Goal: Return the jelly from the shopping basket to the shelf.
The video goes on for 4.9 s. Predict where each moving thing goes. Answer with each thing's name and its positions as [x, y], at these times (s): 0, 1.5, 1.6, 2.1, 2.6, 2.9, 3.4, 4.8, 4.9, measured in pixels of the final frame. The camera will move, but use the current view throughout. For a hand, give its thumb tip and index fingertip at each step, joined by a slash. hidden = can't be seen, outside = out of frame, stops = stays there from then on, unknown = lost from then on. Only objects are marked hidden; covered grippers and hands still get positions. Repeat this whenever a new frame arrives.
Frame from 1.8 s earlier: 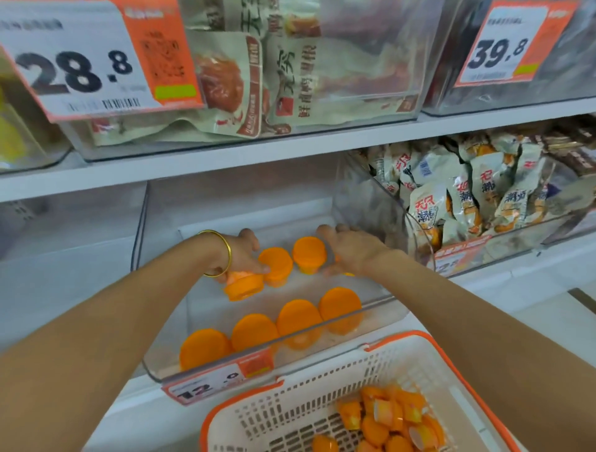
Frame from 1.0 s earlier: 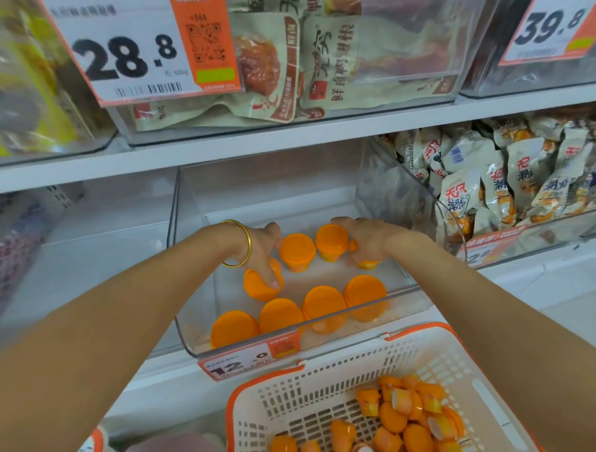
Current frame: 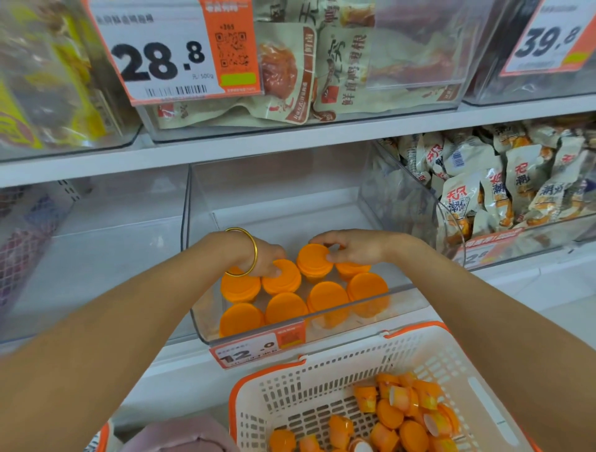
orange jelly cup: hidden hidden hidden [341, 415] [433, 321] [395, 219] [377, 243] [366, 263] [361, 260]
orange jelly cup: hidden [370, 397] [366, 393] [371, 406] [497, 361] [439, 244] [393, 272] [387, 254] [384, 252]
left hand: [279, 271]/[279, 257] [362, 424]/[346, 404] [362, 427]/[345, 410] [354, 424]/[344, 396] [458, 332]/[442, 302] [417, 236]/[410, 210] [376, 253]/[387, 231] [367, 252]/[366, 269] [357, 258]/[363, 258]
right hand: [326, 254]/[311, 240] [378, 406]/[376, 384] [367, 404]/[368, 389] [368, 419]/[369, 380] [463, 367]/[471, 323] [418, 262]/[427, 214] [401, 265]/[393, 250] [404, 251]/[381, 226] [394, 254]/[380, 217]

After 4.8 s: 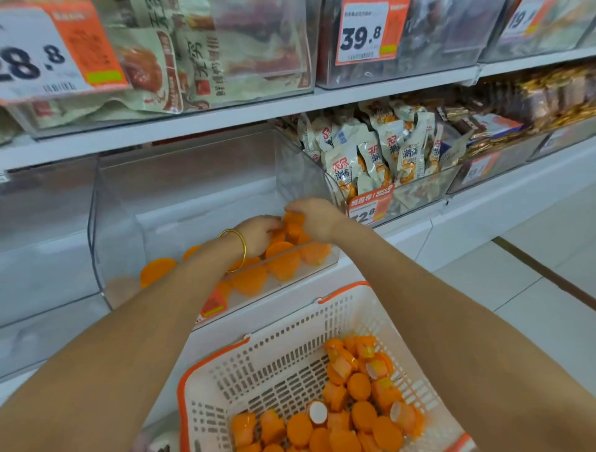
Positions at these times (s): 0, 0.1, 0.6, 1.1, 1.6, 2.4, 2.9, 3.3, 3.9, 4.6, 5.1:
orange jelly cup: [278, 235] [277, 234] [297, 223] stops
orange jelly cup: [294, 224] [293, 223] [315, 245] stops
orange jelly cup: hidden hidden hidden hidden hidden [324, 375] [321, 366] [305, 329] [176, 221] [202, 229] [192, 236]
orange jelly cup: hidden hidden hidden hidden [354, 343] [353, 351] [356, 346] [357, 293] [199, 205] [237, 224] [235, 224]
left hand: [278, 225]/[279, 240] [272, 232]/[280, 233] [268, 222]/[280, 205] [319, 338]/[326, 328] [355, 374]/[348, 354] [334, 385]/[322, 357] [330, 374]/[321, 349] [318, 326]/[313, 294] [183, 247]/[173, 205] [206, 222]/[204, 213] [194, 227]/[192, 224]
right hand: [305, 217]/[287, 201] [299, 223]/[286, 194] [312, 210]/[294, 183] [366, 333]/[357, 320] [367, 355]/[366, 339] [349, 369]/[363, 350] [348, 348]/[361, 340] [350, 299]/[365, 281] [204, 223]/[198, 192] [222, 223]/[234, 218] [230, 222]/[233, 216]

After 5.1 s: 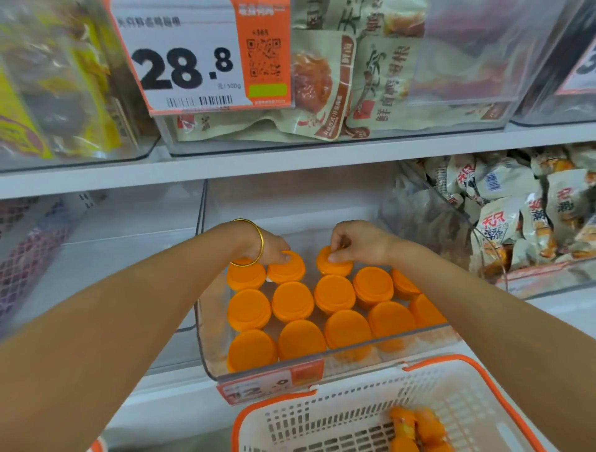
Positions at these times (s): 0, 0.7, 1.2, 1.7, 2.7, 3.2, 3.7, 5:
orange jelly cup: hidden hidden hidden outside [385, 450] [339, 319] [307, 227] [285, 234]
orange jelly cup: hidden hidden hidden hidden outside [309, 345] [275, 239] [250, 246]
orange jelly cup: hidden hidden hidden outside [377, 374] [409, 231] [335, 218] [324, 228]
orange jelly cup: hidden hidden hidden hidden hidden [422, 280] [363, 239] [359, 231]
left hand: [288, 256]/[283, 248] [319, 230]/[315, 203] outside/[335, 444] outside [385, 448]/[367, 440] unknown
right hand: [327, 257]/[330, 249] [363, 244]/[353, 231] outside outside unknown

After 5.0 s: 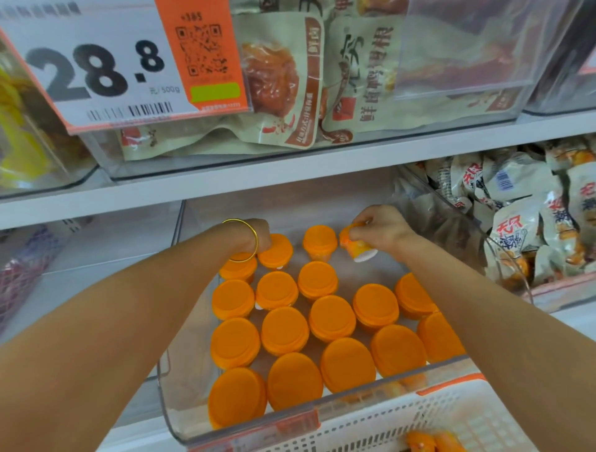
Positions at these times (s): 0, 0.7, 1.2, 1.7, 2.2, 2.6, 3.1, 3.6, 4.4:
orange jelly cup: [319, 241] [308, 244] [309, 247] stops
orange jelly cup: [358, 242] [339, 241] [358, 266] stops
orange jelly cup: hidden hidden hidden outside outside outside outside outside [341, 220]
orange jelly cup: hidden hidden hidden hidden outside outside outside outside [373, 206]
orange jelly cup: hidden hidden hidden hidden hidden hidden hidden outside [387, 240]
left hand: [264, 242]/[259, 248] [291, 248]/[309, 228] [316, 267]/[312, 235] [400, 303]/[388, 250] outside outside outside outside [346, 241]/[345, 201]
right hand: [352, 234]/[356, 231] [334, 257]/[331, 218] [356, 268]/[343, 244] [428, 287]/[408, 264] outside outside outside outside [366, 197]/[381, 228]

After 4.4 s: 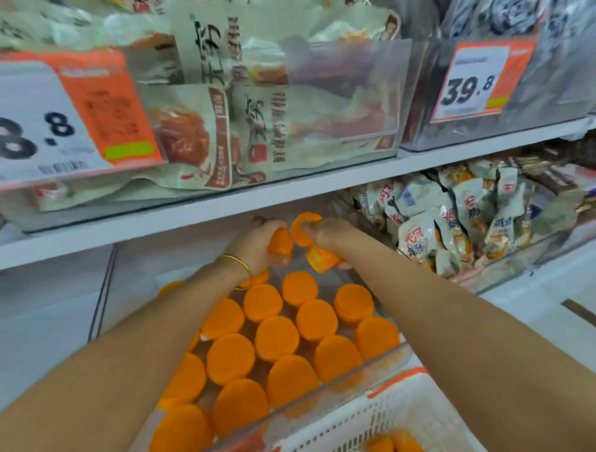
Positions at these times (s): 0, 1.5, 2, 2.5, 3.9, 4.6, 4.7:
orange jelly cup: [280, 243] [287, 257] [283, 261] [257, 273] hidden hidden hidden
orange jelly cup: [305, 228] [308, 252] [308, 254] [280, 262] hidden hidden hidden
orange jelly cup: [322, 257] [327, 278] stops
left hand: [287, 261]/[284, 224] [294, 258]/[293, 240] [276, 255]/[282, 240] [256, 266]/[256, 248] outside outside outside
right hand: [300, 220]/[316, 247] [312, 243]/[308, 235] [323, 253]/[313, 244] [289, 264]/[280, 249] outside outside outside

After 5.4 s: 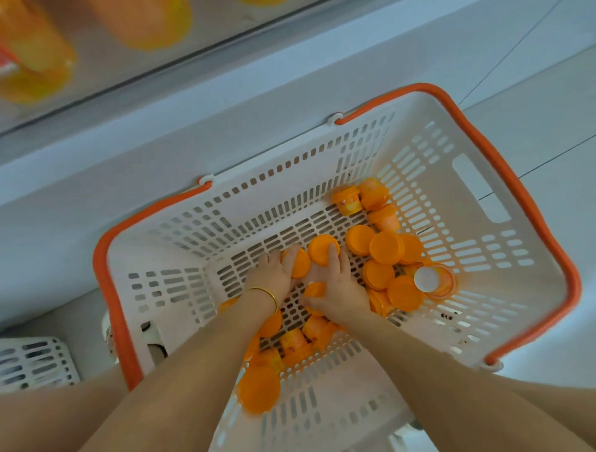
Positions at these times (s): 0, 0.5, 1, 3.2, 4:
orange jelly cup: [296, 262] [265, 256] [254, 251] outside outside
orange jelly cup: [324, 250] [315, 238] [304, 239] outside outside
orange jelly cup: [316, 296] [321, 263] [307, 280] outside outside
left hand: [301, 274]/[297, 238] [270, 268]/[257, 234] [262, 266]/[249, 226] outside outside
right hand: [302, 297]/[333, 242] [315, 268]/[333, 220] [290, 246]/[314, 222] outside outside

